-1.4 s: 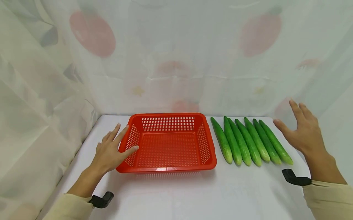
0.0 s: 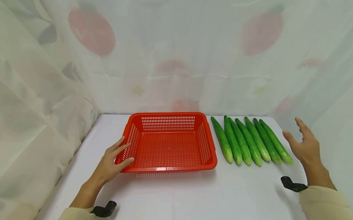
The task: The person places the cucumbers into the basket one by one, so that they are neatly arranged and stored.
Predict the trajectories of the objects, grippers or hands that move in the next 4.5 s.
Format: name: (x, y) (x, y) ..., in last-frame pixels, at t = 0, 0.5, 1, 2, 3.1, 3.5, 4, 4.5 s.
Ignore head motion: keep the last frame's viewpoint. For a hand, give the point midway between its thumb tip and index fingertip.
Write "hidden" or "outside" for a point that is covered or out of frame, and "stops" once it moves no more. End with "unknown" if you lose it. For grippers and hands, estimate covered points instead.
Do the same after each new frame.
green cucumber: (276, 142) (276, 142) (276, 142) (275, 142) (278, 142) (282, 138) (279, 129) (273, 123)
right hand: (290, 126) (289, 131) (286, 137) (282, 148) (287, 148) (290, 146) (292, 140) (290, 134)

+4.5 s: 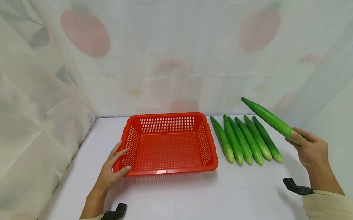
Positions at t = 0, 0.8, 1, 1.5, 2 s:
green cucumber: (274, 121) (254, 118) (248, 118) (231, 122) (212, 130)
right hand: (291, 131) (276, 126) (272, 126) (254, 127) (234, 131)

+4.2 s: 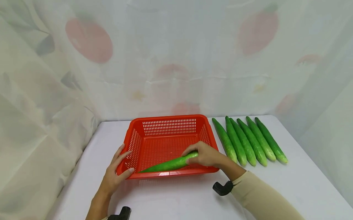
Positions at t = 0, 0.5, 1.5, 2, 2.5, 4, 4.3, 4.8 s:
right hand: (180, 161) (180, 163) (178, 158) (184, 149) (199, 145) (265, 132) (276, 130) (281, 131)

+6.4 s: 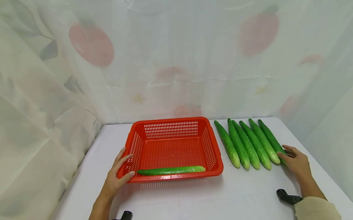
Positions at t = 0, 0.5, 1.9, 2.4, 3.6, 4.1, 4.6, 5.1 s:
dark green cucumber: (275, 142) (275, 143) (286, 135) (280, 129) (251, 128) (233, 132) (213, 138) (194, 143)
right hand: (279, 149) (280, 150) (293, 143) (291, 138) (267, 135) (249, 136) (229, 139) (210, 143)

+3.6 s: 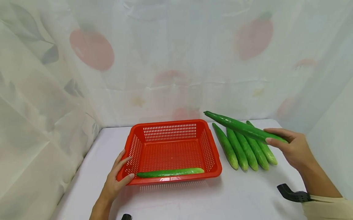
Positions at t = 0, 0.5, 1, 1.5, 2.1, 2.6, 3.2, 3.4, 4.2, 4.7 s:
dark green cucumber: (247, 129) (230, 133) (211, 138) (194, 144) (178, 150) (172, 154) (170, 162) stops
right hand: (264, 137) (247, 137) (227, 141) (209, 145) (191, 149) (183, 152) (178, 158) (178, 158) (180, 160) (180, 160)

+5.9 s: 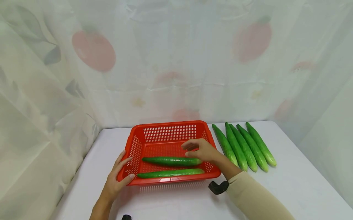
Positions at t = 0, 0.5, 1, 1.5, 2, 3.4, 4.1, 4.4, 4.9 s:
right hand: (180, 152) (187, 147) (204, 142) (222, 140) (238, 137) (269, 136) (270, 140) (269, 144) (268, 147)

